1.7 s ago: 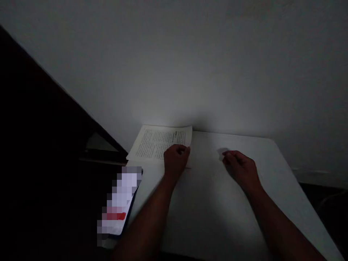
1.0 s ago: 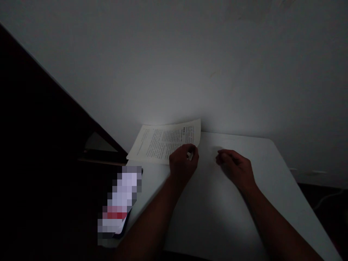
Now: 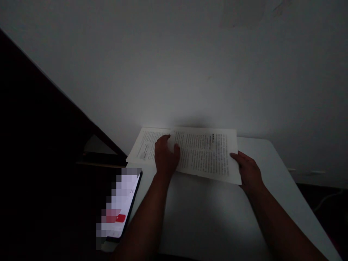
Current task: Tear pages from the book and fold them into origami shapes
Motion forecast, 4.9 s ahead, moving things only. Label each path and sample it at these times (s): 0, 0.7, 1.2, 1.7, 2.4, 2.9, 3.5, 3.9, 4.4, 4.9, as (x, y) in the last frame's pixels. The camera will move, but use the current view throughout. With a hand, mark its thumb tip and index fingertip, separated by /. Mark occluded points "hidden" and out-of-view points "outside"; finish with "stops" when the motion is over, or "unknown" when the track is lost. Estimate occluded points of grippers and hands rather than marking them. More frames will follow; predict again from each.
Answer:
printed book page with a photo on one side: (200, 153) (212, 152) (219, 155) (209, 161) (200, 167) (200, 171) stops
left hand: (176, 145)/(172, 137) (177, 146)/(178, 138) (180, 149)/(182, 141) (181, 149)/(183, 143) (188, 150)/(185, 151) (188, 150)/(186, 155) (186, 149)/(185, 152) stops
right hand: (230, 154)/(228, 152) (256, 151)/(233, 149) (251, 155)/(231, 154) unknown

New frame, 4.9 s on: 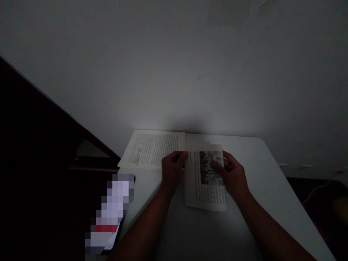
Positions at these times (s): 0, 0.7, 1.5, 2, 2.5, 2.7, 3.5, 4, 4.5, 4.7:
right hand: (214, 162)/(215, 153) (214, 162)/(216, 152) (213, 162)/(216, 153) (213, 162)/(216, 152) (213, 162)/(217, 152) (213, 162)/(216, 152) (212, 161)/(216, 151) (210, 168)/(210, 157) (213, 167)/(211, 158) (214, 166)/(211, 159)

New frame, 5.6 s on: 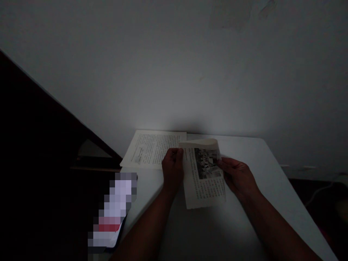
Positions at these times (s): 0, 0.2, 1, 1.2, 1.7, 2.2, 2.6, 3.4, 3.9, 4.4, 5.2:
printed book page with a photo on one side: (202, 173) (203, 173) (203, 172) (203, 173) (201, 170) (200, 174) (216, 163) (206, 161) stops
left hand: (182, 150)/(182, 155) (182, 150)/(182, 154) (182, 149)/(182, 154) (182, 149)/(182, 154) (179, 148)/(179, 151) (185, 149)/(184, 154) (188, 155)/(185, 162) (194, 159)/(191, 166) (207, 169)/(209, 168) stops
right hand: (218, 163)/(217, 160) (218, 163)/(217, 160) (220, 162)/(218, 161) (220, 161)/(219, 161) (224, 160)/(223, 156) (220, 168)/(218, 164) (226, 166)/(228, 161) (221, 161)/(229, 158) (218, 164)/(223, 160) (221, 166)/(220, 165) (224, 179)/(221, 166)

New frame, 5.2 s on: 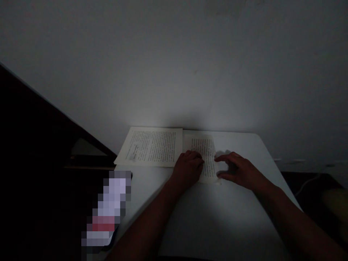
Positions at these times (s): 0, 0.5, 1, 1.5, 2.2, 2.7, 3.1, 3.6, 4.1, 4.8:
printed book page with a photo on one side: (202, 158) (201, 158) (200, 158) (200, 159) (201, 159) (204, 161) (210, 158) (205, 150) (204, 154) (207, 149)
left hand: (203, 165)/(204, 164) (205, 170)/(206, 163) (204, 171)/(206, 163) (204, 171)/(206, 163) (204, 170)/(206, 163) (204, 168)/(206, 163) (192, 155)/(190, 147) (188, 151)/(186, 149) (186, 149)/(184, 148) (186, 149)/(183, 143)
right hand: (220, 174)/(217, 161) (220, 182)/(216, 159) (219, 183)/(215, 149) (220, 183)/(210, 142) (216, 154)/(215, 141) (216, 155)/(221, 140) (225, 150)/(231, 139) (224, 154)/(224, 152) (228, 152)/(225, 149) (226, 158)/(226, 153)

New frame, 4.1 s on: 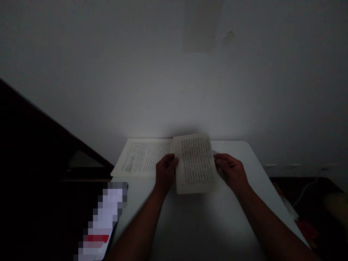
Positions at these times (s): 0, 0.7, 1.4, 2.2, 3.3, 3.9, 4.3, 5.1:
printed book page with a photo on one side: (195, 163) (197, 159) (199, 174) (194, 184) (195, 186) (195, 187) (201, 211) (196, 191)
left hand: (178, 159)/(177, 158) (177, 159)/(175, 153) (179, 161)/(184, 159) (190, 169)/(189, 168) (187, 164)/(186, 171) (186, 164)/(184, 172) (195, 178)/(195, 177) (183, 163)/(183, 167)
right hand: (216, 161)/(214, 157) (214, 167)/(214, 162) (219, 166)/(222, 170) (207, 169)/(205, 168) (208, 168)/(207, 169) (208, 167)/(208, 171) (202, 179)/(204, 183) (203, 180)/(206, 185)

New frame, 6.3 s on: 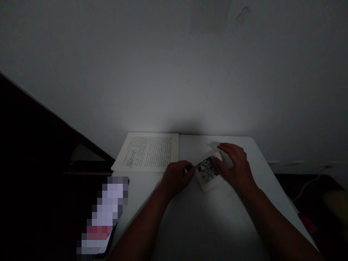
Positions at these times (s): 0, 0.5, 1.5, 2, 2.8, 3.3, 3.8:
printed book page with a photo on one side: (210, 171) (203, 164) (211, 179) (209, 181) (207, 180) stops
left hand: (195, 169)/(194, 171) (199, 171)/(200, 168) (197, 173)/(198, 171) (197, 178)/(198, 169) (197, 185)/(197, 169) (195, 168)/(196, 168) (199, 194)/(197, 169)
right hand: (216, 159)/(217, 148) (207, 168)/(206, 166) (207, 166)/(206, 163) (203, 173)/(201, 173) (205, 174)/(203, 173) stops

